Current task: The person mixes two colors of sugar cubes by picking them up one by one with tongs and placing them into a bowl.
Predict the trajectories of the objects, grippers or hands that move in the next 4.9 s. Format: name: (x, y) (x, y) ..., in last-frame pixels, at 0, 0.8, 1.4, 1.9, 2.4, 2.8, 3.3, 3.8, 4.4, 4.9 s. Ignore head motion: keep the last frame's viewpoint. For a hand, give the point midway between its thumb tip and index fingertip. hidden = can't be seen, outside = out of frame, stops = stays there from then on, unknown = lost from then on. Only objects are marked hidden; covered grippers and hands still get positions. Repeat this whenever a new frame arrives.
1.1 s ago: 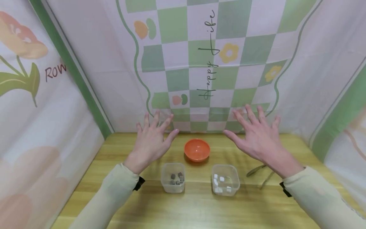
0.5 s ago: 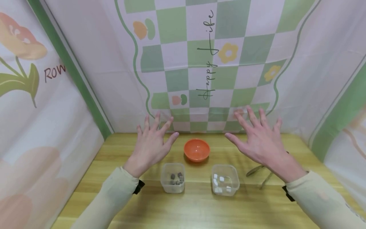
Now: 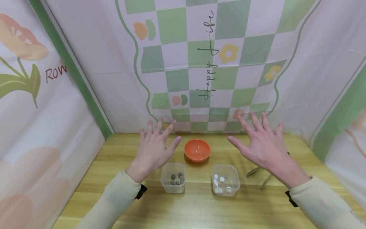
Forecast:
left hand: (186, 129) (186, 134) (191, 140) (203, 151) (211, 161) (215, 169) (220, 176) (221, 177) (224, 177) (227, 176)
right hand: (241, 126) (246, 133) (251, 137) (256, 145) (266, 150) (270, 156) (274, 164) (280, 167) (282, 166) (283, 165)

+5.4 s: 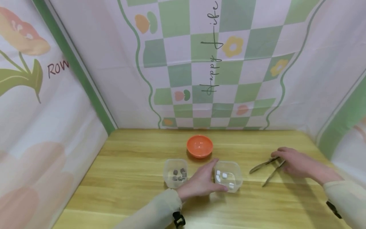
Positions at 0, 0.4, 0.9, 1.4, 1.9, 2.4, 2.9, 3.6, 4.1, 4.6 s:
metal tongs: (274, 165) (274, 165) (274, 165) (274, 166) (275, 168) (275, 163) (277, 162) (283, 163) (286, 164) (284, 166)
right hand: (287, 163) (286, 163) (285, 165) (283, 165) (286, 167) (288, 162) (293, 166) (301, 170) (304, 170) (304, 172)

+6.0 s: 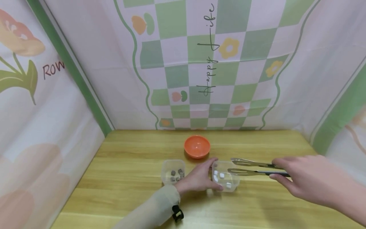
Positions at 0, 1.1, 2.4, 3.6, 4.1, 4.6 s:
metal tongs: (262, 169) (238, 171) (232, 169) (239, 168) (242, 167) (243, 163)
right hand: (280, 175) (260, 174) (255, 171) (262, 171) (268, 170) (270, 167)

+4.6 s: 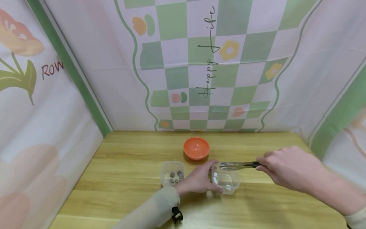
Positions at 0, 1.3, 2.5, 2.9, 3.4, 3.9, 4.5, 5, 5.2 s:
metal tongs: (242, 165) (225, 144) (211, 145) (209, 147) (209, 147) (213, 143) (223, 145) (232, 148) (237, 148)
right hand: (270, 169) (249, 148) (232, 148) (229, 150) (230, 149) (234, 148) (242, 150) (252, 152) (256, 153)

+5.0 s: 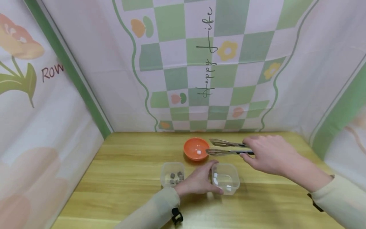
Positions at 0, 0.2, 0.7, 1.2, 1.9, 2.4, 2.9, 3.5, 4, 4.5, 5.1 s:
metal tongs: (232, 148) (236, 148) (247, 153) (248, 161) (239, 171) (235, 173) (231, 173) (230, 172) (230, 174) (234, 174) (238, 173)
right hand: (252, 152) (256, 153) (266, 158) (270, 167) (263, 176) (258, 177) (253, 175) (251, 173) (254, 174) (257, 177) (262, 178)

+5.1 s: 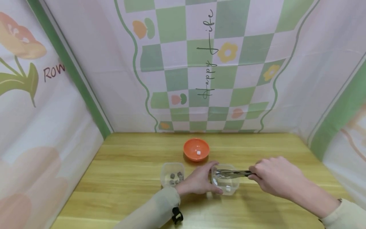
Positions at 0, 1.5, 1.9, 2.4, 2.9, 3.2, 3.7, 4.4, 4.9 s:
metal tongs: (237, 174) (247, 178) (249, 177) (249, 174) (246, 167) (240, 161) (229, 152) (219, 149) (214, 149)
white sugar cube: (217, 174) (223, 174) (223, 172) (222, 168) (220, 161) (215, 155) (207, 149) (200, 147) (197, 148)
right hand: (261, 179) (271, 188) (271, 186) (274, 185) (273, 177) (264, 170) (254, 161) (242, 155) (236, 155)

